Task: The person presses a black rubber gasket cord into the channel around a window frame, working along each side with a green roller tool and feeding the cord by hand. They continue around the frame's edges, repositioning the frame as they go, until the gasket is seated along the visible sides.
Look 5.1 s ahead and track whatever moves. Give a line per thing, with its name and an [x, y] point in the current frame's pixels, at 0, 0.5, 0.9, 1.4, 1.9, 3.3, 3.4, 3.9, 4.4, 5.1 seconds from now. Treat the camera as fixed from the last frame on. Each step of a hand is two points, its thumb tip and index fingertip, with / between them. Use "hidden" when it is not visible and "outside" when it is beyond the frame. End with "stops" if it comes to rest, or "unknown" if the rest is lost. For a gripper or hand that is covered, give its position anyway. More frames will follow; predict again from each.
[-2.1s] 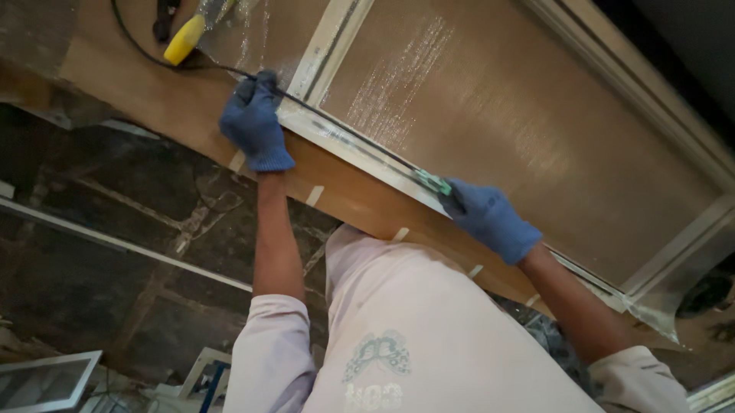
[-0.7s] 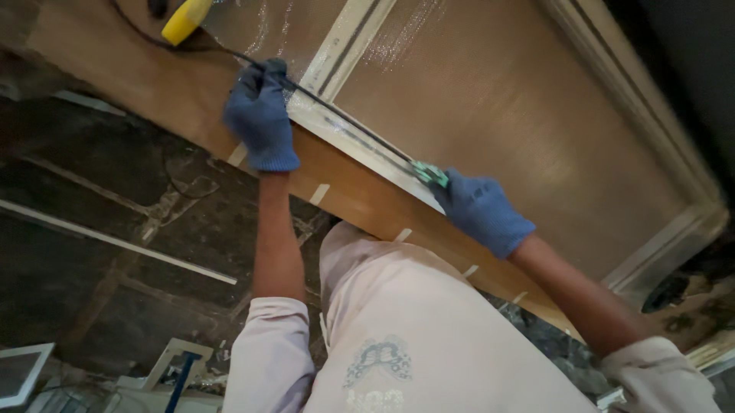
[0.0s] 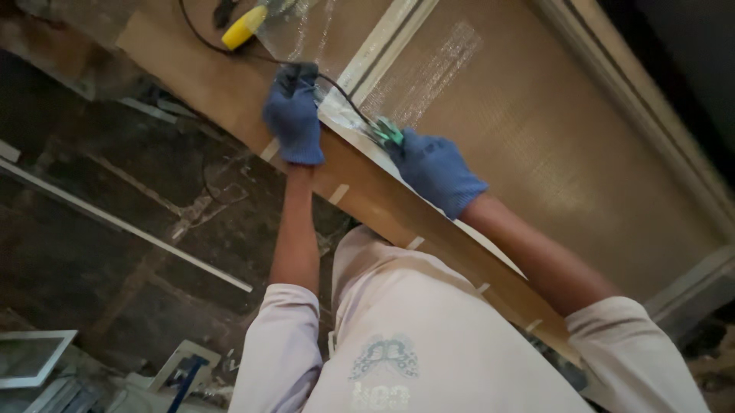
green two-wheel roller tool: [387, 133] [375, 119] [499, 228] [518, 248] [407, 143] [386, 106] [388, 106] [498, 229] [590, 318] [619, 324]
black rubber gasket cord: [322, 77] [332, 96] [339, 105] [348, 104] [336, 101] [319, 89] [322, 89] [358, 122] [445, 197] [445, 197]
left hand: [307, 69]/[307, 70] [329, 79]/[311, 68] [321, 83]/[307, 70] [317, 90]/[306, 76] [322, 92]/[314, 77] [321, 89]/[319, 74] [321, 89]/[319, 74] [310, 80]/[307, 57] [314, 124]/[287, 108] [403, 220]/[381, 200]
right hand: [393, 149]/[402, 142] [378, 136]/[382, 129] [502, 240]/[508, 232] [520, 259]/[530, 255] [403, 156]/[411, 152] [378, 127]/[393, 132] [378, 126]/[393, 133] [501, 240]/[512, 241] [592, 327]/[604, 329] [616, 338]/[624, 329]

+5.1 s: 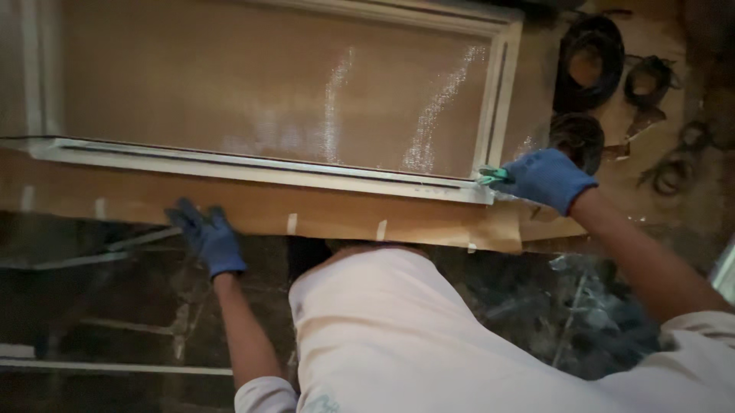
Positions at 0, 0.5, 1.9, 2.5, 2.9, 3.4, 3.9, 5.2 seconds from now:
green two-wheel roller tool: [495, 177] [310, 243] [162, 193] [160, 176] [141, 176] [83, 150] [94, 150] [74, 132]
black rubber gasket cord: [126, 145] [126, 145] [126, 145] outside outside outside stops
left hand: [214, 204]/[176, 197] [235, 207]/[190, 185] outside outside outside outside [74, 176]/[74, 144] [67, 175]/[70, 145]
right hand: [498, 191]/[510, 179] [312, 261]/[314, 249] [158, 199]/[169, 201] [156, 184]/[166, 185] [134, 188]/[139, 190] [72, 157]/[83, 164] [84, 157]/[95, 170] [59, 135]/[85, 153]

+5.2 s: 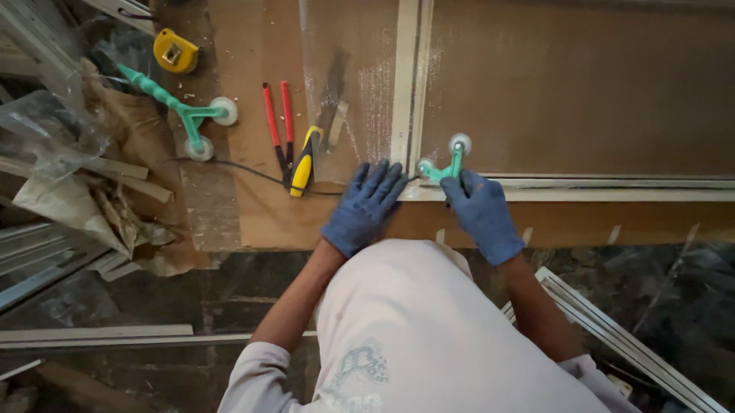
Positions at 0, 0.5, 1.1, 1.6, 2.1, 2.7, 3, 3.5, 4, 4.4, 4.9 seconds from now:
green two-wheel roller tool: [449, 171] [447, 167] [447, 169] [444, 169] [442, 169] [443, 173] [440, 166] [438, 168] [440, 156] [441, 188] [445, 194]
black rubber gasket cord: [325, 193] [325, 193] [325, 193] [325, 193] [325, 193] [325, 193] [325, 193] [325, 193] [325, 193] [357, 186] [338, 183]
left hand: [397, 205]/[404, 176] [398, 205]/[404, 175] [399, 206]/[405, 176] [406, 229]/[403, 221] [395, 192]/[389, 203] [396, 195]/[390, 205] [395, 193]/[392, 201] [393, 193]/[386, 213] [394, 191]/[385, 212] [389, 199]/[386, 206] [345, 186]/[349, 194]
right hand: [446, 178]/[453, 189] [440, 181]/[447, 183] [445, 187]/[448, 188] [441, 179]/[450, 189] [439, 177]/[451, 194] [438, 180]/[450, 197] [438, 176]/[449, 196] [436, 177]/[445, 187] [441, 176]/[441, 176] [441, 201]/[453, 207] [450, 203]/[453, 188]

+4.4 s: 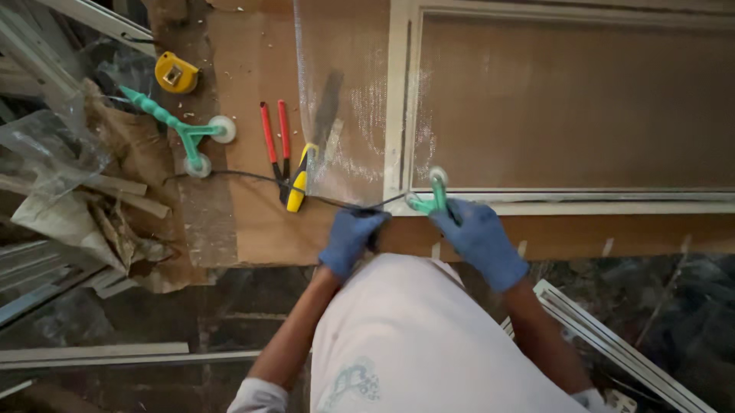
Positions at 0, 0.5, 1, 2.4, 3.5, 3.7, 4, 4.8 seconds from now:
green two-wheel roller tool: [434, 203] [438, 209] [434, 204] [429, 221] [428, 221] [424, 212] [422, 202] [421, 207]
black rubber gasket cord: [345, 205] [332, 205] [327, 220] [388, 72] [405, 93] [404, 97] stops
left hand: [384, 214]/[381, 221] [340, 201]/[344, 210] [345, 216]/[345, 210] [438, 78]/[434, 79] [432, 77]/[431, 66] [422, 89]/[432, 72] [427, 85]/[432, 70] [427, 85]/[429, 74]
right hand: [434, 216]/[446, 222] [443, 218]/[446, 203] [442, 212]/[436, 198] [413, 223]/[422, 238] [418, 224]/[423, 234] [419, 223]/[414, 207] [409, 203]/[411, 205] [412, 206]/[418, 217]

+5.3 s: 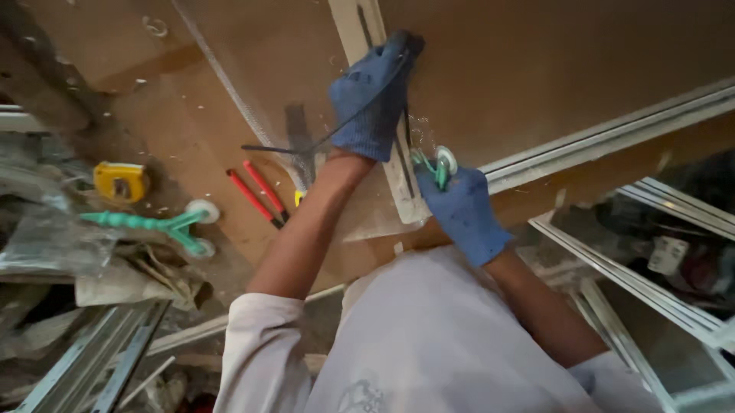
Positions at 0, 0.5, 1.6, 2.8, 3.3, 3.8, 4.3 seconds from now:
green two-wheel roller tool: [438, 171] [490, 211] outside [437, 86] outside [500, 161] [507, 197]
black rubber gasket cord: [384, 86] [361, 103] [336, 209] [340, 196] stops
left hand: [408, 59]/[411, 42] [395, 99]/[393, 86] [279, 268]/[286, 267] [429, 167]/[402, 127] [426, 165]/[399, 124] [372, 203]/[362, 189] [382, 249]/[377, 230]
right hand: [420, 172]/[433, 182] [465, 215]/[457, 201] [657, 343]/[628, 313] [413, 96]/[438, 119] outside [482, 171]/[474, 160] [494, 208]/[490, 191]

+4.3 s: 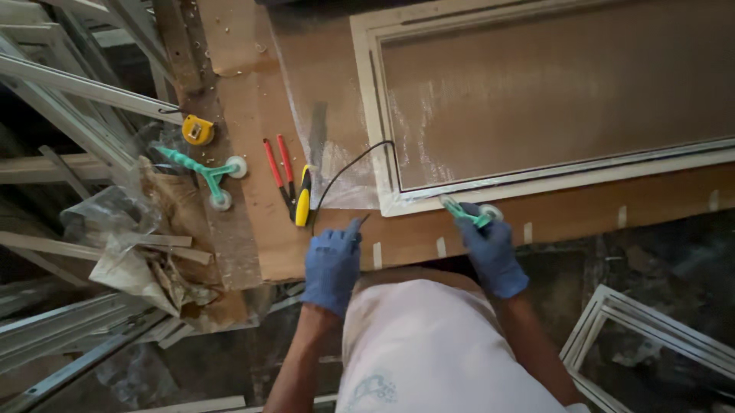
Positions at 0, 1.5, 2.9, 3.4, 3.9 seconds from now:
green two-wheel roller tool: [473, 217] [492, 212] [455, 193] [413, 176] [421, 168]
black rubber gasket cord: [341, 172] [341, 172] [368, 135] [386, 65] [383, 57]
left hand: [360, 237]/[359, 217] [390, 179]/[383, 159] [344, 120]/[356, 110] [398, 25]/[386, 17] [400, 18]/[390, 10]
right hand: [461, 224]/[460, 213] [476, 216]/[473, 212] [447, 200]/[453, 185] [403, 180]/[418, 187] [409, 171]/[423, 185]

